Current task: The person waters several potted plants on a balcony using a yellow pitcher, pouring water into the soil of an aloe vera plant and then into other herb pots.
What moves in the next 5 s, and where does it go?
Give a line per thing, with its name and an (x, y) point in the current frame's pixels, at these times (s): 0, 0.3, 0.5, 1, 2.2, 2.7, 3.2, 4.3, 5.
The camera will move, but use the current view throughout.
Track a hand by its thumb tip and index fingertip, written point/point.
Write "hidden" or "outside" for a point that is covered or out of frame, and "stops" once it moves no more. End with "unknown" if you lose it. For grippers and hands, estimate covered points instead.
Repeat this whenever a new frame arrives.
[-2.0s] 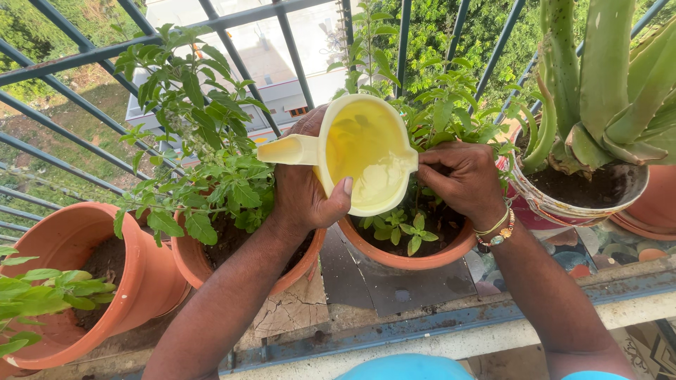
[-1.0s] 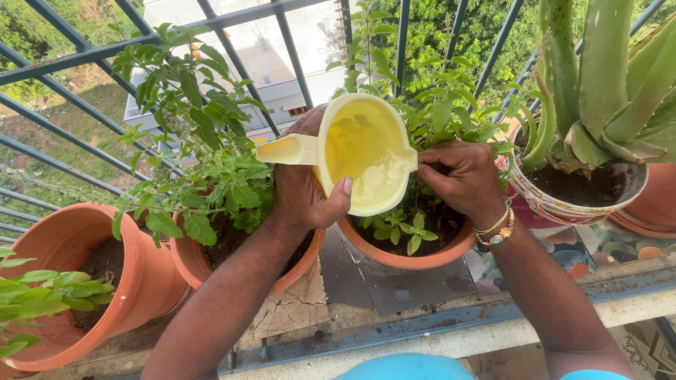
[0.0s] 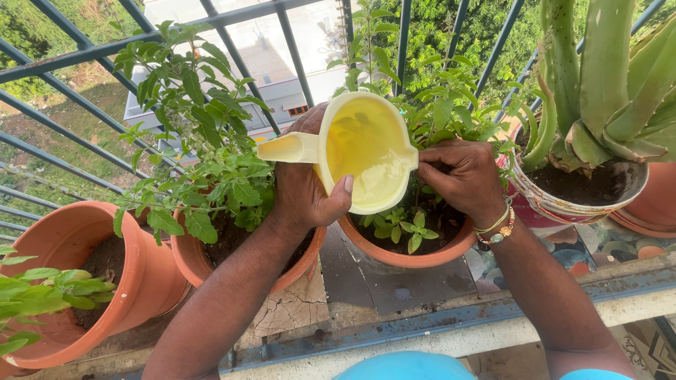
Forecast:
yellow plastic pitcher: (363, 153) (363, 153) (363, 152) (363, 152) (363, 153) (363, 153) (359, 144) (181, 298) (155, 237)
left hand: (350, 178)/(336, 105) (350, 178)/(336, 106) (349, 179)/(334, 109) (348, 179)/(335, 105) (349, 179)/(336, 106) (349, 178)/(335, 105) (338, 164)/(328, 99) (112, 331)/(128, 248) (121, 242)/(104, 190)
right hand: (421, 163)/(416, 154) (421, 164)/(416, 155) (420, 165)/(416, 154) (421, 165)/(416, 155) (419, 164)/(415, 155) (419, 165)/(416, 155) (421, 160)/(416, 150) (309, 227)/(306, 218) (273, 220)/(272, 214)

